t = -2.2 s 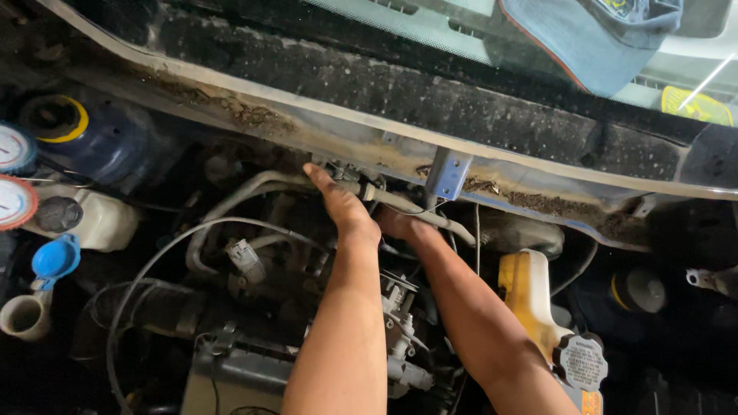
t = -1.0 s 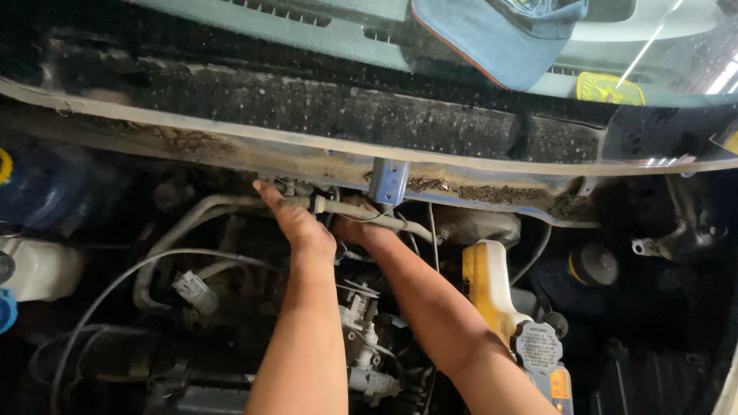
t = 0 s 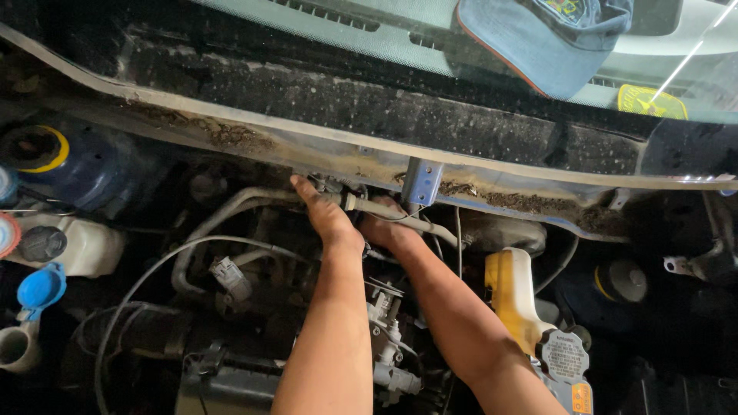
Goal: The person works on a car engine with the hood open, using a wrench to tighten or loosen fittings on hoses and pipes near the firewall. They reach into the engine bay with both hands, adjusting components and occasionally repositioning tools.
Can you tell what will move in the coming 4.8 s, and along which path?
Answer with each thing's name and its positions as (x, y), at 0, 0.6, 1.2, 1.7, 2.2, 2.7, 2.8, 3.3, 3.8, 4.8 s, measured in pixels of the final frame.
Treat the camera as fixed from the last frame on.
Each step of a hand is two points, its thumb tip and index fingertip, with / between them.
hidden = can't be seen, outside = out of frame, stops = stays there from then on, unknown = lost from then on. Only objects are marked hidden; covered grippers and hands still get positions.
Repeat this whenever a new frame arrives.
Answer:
left hand: (291, 182)/(316, 173) (296, 182)/(317, 177) (299, 184)/(324, 173) (295, 179)/(316, 189) (303, 178)/(320, 185) (311, 176)/(320, 182) (310, 176)/(319, 189) (312, 177)/(316, 199) (313, 176)/(321, 194) (318, 176)/(324, 193)

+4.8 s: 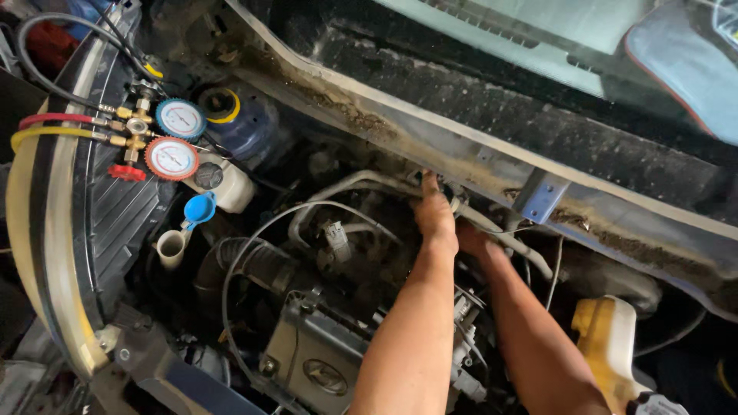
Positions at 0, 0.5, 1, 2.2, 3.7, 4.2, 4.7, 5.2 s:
right hand: (444, 220)/(446, 215) (449, 212)/(451, 207) (443, 217)/(446, 208) (445, 214)/(449, 200) (447, 227)/(457, 214) (445, 230)/(454, 213) (437, 238)/(445, 225) (431, 237)/(438, 228)

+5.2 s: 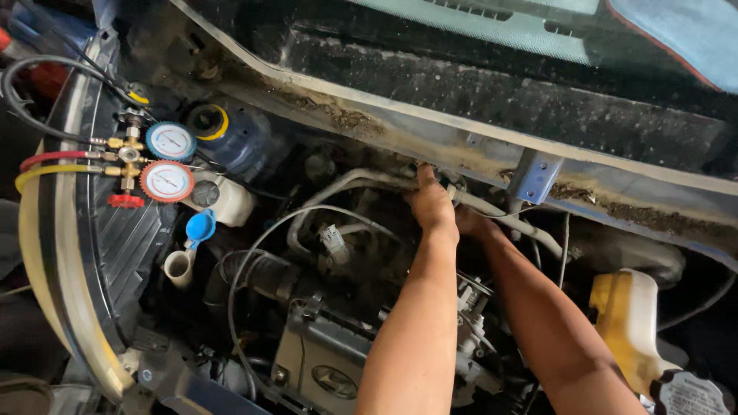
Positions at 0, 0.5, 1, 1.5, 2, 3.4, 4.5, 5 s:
small silver wrench: hidden hidden hidden hidden hidden (515, 261) (690, 108) (694, 108)
left hand: (421, 160)/(416, 177) (421, 155)/(409, 183) (424, 160)/(418, 178) (424, 159)/(416, 177) (421, 157)/(412, 180) (393, 175)/(419, 169) (448, 194)/(450, 185) (459, 178)/(457, 177)
right hand: (435, 225)/(442, 215) (433, 220)/(427, 201) (446, 222)/(447, 207) (455, 214)/(450, 199) (454, 213)/(456, 201) (535, 277)/(544, 271) (687, 83)/outside (691, 79)/outside

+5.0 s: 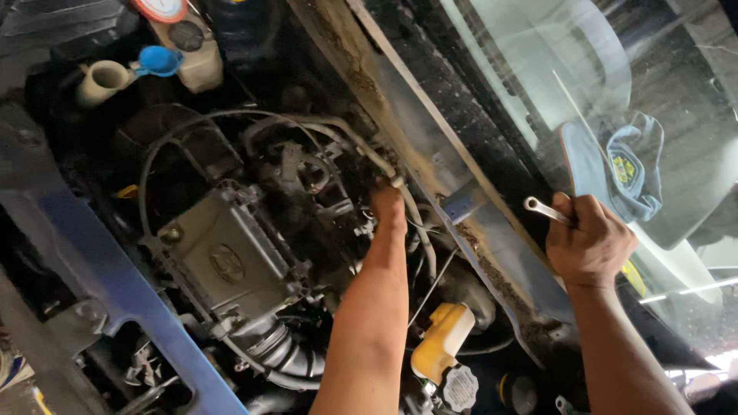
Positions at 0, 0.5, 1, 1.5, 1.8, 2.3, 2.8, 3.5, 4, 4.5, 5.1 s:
left hand: (386, 182)/(384, 181) (386, 177)/(388, 184) (385, 188)/(381, 183) (386, 176)/(375, 162) (383, 175)/(370, 153) (385, 174)/(371, 155) (387, 180)/(372, 157) (384, 186)/(369, 165) (390, 180)/(373, 158) (390, 182)/(370, 160) (390, 176)/(373, 153)

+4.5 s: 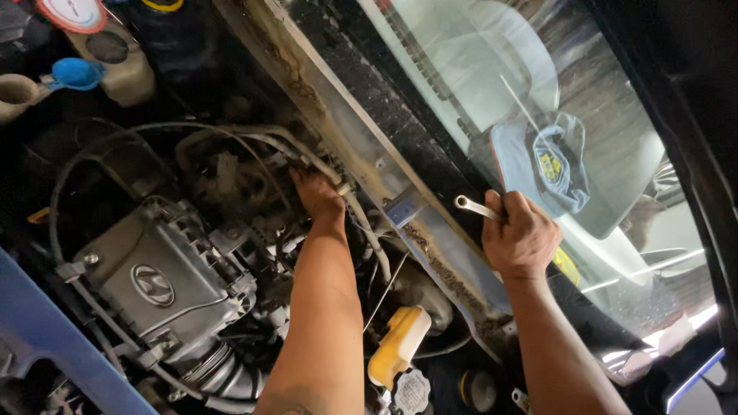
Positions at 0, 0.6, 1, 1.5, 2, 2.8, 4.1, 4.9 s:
small silver wrench: (482, 210) (484, 210) (488, 206) (491, 211) (496, 214) (494, 213) (353, 264) hidden
left hand: (338, 185)/(317, 163) (337, 179)/(319, 156) (340, 184)/(323, 160) (345, 180)/(329, 157) (338, 176)/(320, 155) (342, 179)/(324, 156) (297, 190)/(304, 190) (306, 199)/(304, 193)
right hand: (490, 193)/(506, 216) (493, 193)/(509, 217) (498, 190)/(515, 217) (502, 193)/(516, 223) (507, 196)/(520, 224) (505, 196)/(522, 222) (356, 273)/(366, 278) (321, 236)/(328, 228)

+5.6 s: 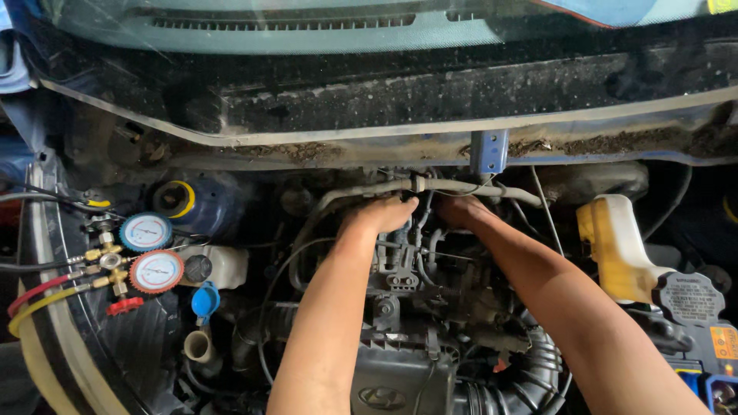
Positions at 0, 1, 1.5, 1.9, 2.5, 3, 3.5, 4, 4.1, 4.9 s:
left hand: (415, 200)/(399, 195) (420, 204)/(399, 200) (423, 206)/(402, 196) (422, 207)/(399, 194) (422, 207)/(401, 195) (422, 209)/(399, 198) (421, 212)/(396, 197) (421, 213)/(396, 198) (421, 213)/(396, 200) (389, 248)/(399, 223)
right hand: (442, 207)/(441, 204) (442, 200)/(443, 195) (458, 210)/(455, 206) (451, 204)/(451, 201) (444, 200)/(445, 195) (448, 203)/(444, 191) (445, 199)/(447, 195) (444, 203)/(446, 194) (444, 200)/(447, 196) (415, 258)/(423, 256)

